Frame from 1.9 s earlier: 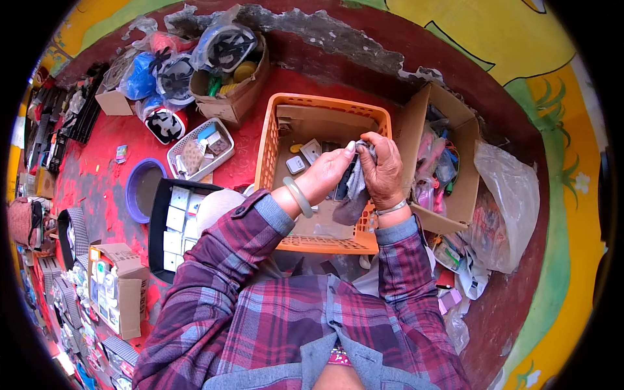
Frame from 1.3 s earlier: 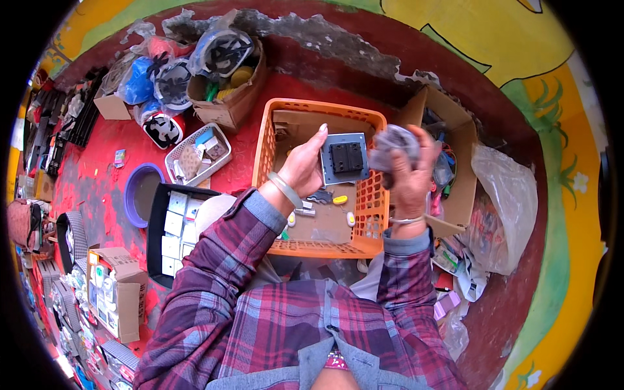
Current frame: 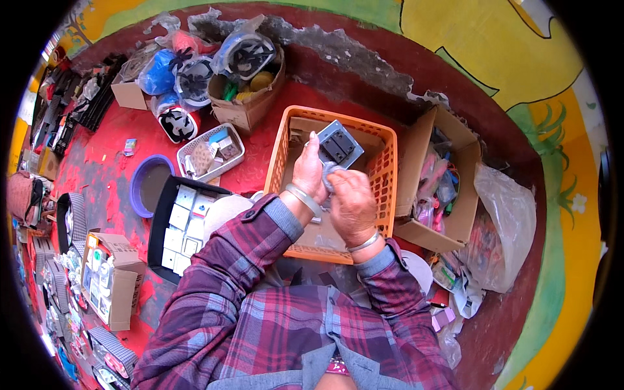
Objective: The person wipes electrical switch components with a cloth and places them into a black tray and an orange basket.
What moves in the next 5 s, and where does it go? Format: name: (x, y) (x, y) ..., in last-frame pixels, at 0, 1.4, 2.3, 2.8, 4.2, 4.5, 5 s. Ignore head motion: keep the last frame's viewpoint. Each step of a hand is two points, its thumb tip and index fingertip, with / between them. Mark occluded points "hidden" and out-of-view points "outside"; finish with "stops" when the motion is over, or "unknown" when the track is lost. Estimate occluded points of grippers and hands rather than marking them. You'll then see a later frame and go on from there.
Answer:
gray cloth: (331, 175) (400, 172) (356, 175) (344, 157) (331, 171) (388, 175) (357, 155)
white square rocker switch with dark back: (338, 145) (353, 155) (347, 155) (336, 177) (346, 160) (337, 147) (335, 149)
left hand: (312, 135)/(330, 138) (348, 148)/(357, 138) (319, 130)/(349, 131) (338, 147)/(361, 147) (327, 142)/(347, 143) (323, 127)/(339, 123) (333, 147)/(339, 126)
right hand: (340, 190)/(331, 176) (421, 162)/(404, 145) (361, 185)/(360, 162) (346, 177)/(346, 152) (338, 190)/(332, 179) (389, 173)/(388, 159) (366, 175)/(361, 155)

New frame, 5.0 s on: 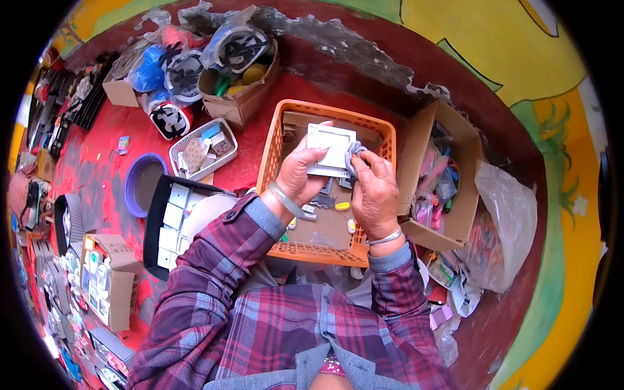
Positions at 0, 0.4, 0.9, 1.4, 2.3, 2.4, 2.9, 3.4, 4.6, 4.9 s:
gray cloth: (354, 157) (335, 171) (371, 165) (399, 176) (384, 168) (392, 174) (356, 158) (358, 158) (369, 182) (373, 159)
white square rocker switch with dark back: (331, 150) (328, 145) (326, 141) (334, 147) (359, 180) (351, 170) (344, 176) (345, 171) (345, 163) (338, 155)
left hand: (328, 149)/(335, 125) (323, 144)/(326, 123) (311, 132)/(324, 118) (325, 148)/(337, 117) (351, 200)/(372, 157) (345, 192)/(363, 152) (349, 188)/(355, 164) (350, 188)/(363, 154) (340, 172)/(348, 145) (332, 146)/(340, 135)
right hand: (364, 178)/(358, 157) (338, 192)/(336, 169) (377, 176)/(373, 158) (425, 164)/(414, 141) (394, 168)/(391, 146) (401, 163)/(401, 144) (369, 175)/(363, 157) (373, 177)/(367, 150) (378, 173)/(373, 157) (383, 165)/(384, 142)

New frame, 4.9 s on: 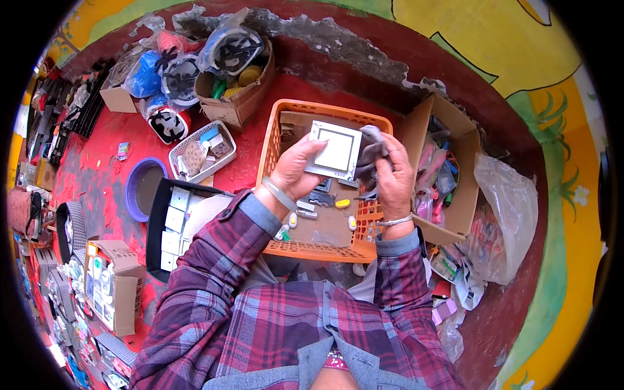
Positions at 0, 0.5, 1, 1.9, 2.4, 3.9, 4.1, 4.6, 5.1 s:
gray cloth: (370, 153) (346, 175) (362, 178) (341, 180) (362, 161) (327, 169) (361, 152) (383, 172) (362, 171)
white square rocker switch with dark back: (333, 150) (323, 144) (349, 145) (322, 141) (328, 143) (325, 143) (327, 147) (324, 143) (337, 150)
left hand: (327, 142)/(335, 130) (309, 133)/(325, 128) (333, 135)/(340, 127) (316, 131)/(322, 125) (322, 136)/(326, 127) (318, 137)/(326, 129) (321, 139)/(329, 130) (316, 133)/(327, 123) (338, 143)/(349, 130)
right hand: (379, 159)/(379, 136) (355, 166)/(351, 148) (376, 153)/(374, 139) (358, 172)/(351, 153) (373, 167)/(368, 149) (335, 183)/(328, 168) (363, 167)/(359, 154) (407, 151)/(396, 136) (366, 164)/(364, 150)

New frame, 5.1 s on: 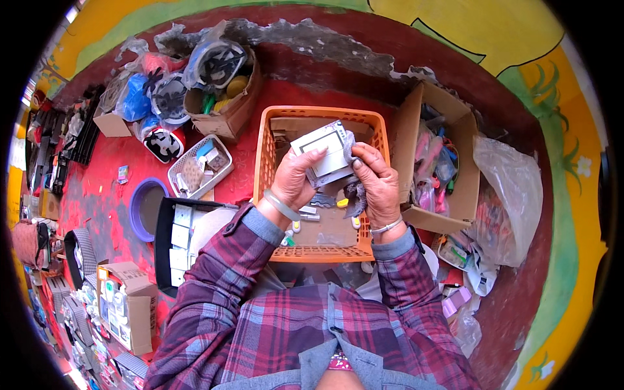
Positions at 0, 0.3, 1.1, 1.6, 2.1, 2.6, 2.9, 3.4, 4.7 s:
gray cloth: (353, 171) (357, 173) (338, 167) (355, 184) (369, 173) (339, 254) (354, 246) (353, 243) (361, 243)
white square rocker switch with dark back: (325, 153) (330, 157) (335, 179) (338, 176) (324, 155) (293, 135) (175, 189) (193, 283) (181, 236)
left hand: (324, 146)/(335, 131) (332, 151)/(338, 138) (344, 183)/(342, 155) (339, 181)/(330, 135) (312, 142)/(325, 137) (259, 143)/(266, 128) (161, 211)/(157, 193) (195, 285)/(194, 282) (186, 279)/(178, 279)
right hand: (356, 163)/(352, 149) (362, 160)/(361, 151) (347, 178)/(341, 167) (364, 161)/(360, 149) (383, 152)/(378, 142) (342, 229)/(339, 222) (355, 226)/(351, 221) (354, 225)/(351, 221) (362, 230)/(361, 227)

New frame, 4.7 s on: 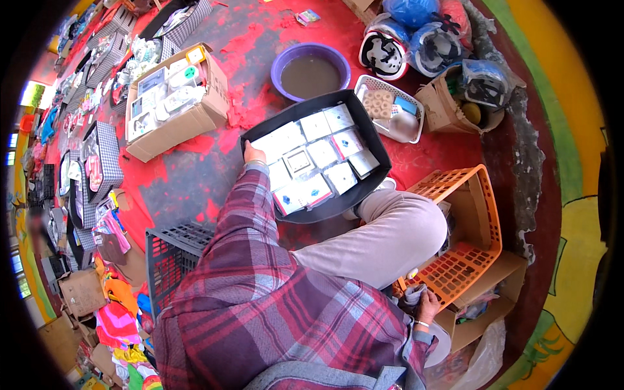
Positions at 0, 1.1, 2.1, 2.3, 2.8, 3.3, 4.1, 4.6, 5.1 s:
gray cloth: (412, 295) (453, 314) (461, 334) (465, 335) (465, 333) (492, 328) (517, 263) (512, 281) (507, 262)
white wall plate with small central socket: hidden hidden hidden (444, 218) (446, 221) (492, 275) (495, 272) (501, 259) (507, 261)
left hand: (257, 149)/(249, 139) (305, 119)/(303, 118) (442, 233)/(444, 220) (443, 232)/(447, 216) (447, 226)/(443, 217) (504, 249)/(501, 266) (509, 259)/(507, 268) (514, 230)/(514, 253) (512, 241)/(509, 262)
right hand: (424, 290)/(423, 287) (473, 311)/(474, 299) (472, 332)/(473, 323) (472, 335)/(471, 325) (476, 330)/(477, 320) (502, 333)/(508, 324) (516, 269)/(521, 261) (515, 285)/(523, 278) (501, 271)/(508, 265)

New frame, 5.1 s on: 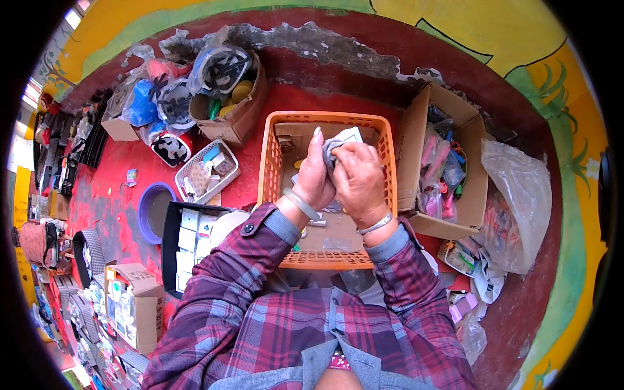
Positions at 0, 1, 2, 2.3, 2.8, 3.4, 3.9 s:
gray cloth: (332, 152) (316, 164) (337, 158) (340, 159) (339, 169) (361, 182) (346, 165)
white wall plate with small central socket: (345, 144) (327, 140) (335, 144) (335, 147) (334, 146) (322, 143) (338, 154)
left hand: (317, 132)/(353, 139) (290, 120)/(332, 122) (298, 121)/(340, 120) (302, 128)/(338, 124) (307, 134)/(338, 123) (286, 126)/(326, 120) (305, 128)/(342, 129)
right hand: (342, 164)/(338, 151) (331, 177)/(319, 162) (339, 165)/(341, 153) (341, 163)/(341, 150) (343, 158)/(340, 149) (367, 152)/(365, 153) (347, 161)/(347, 153)

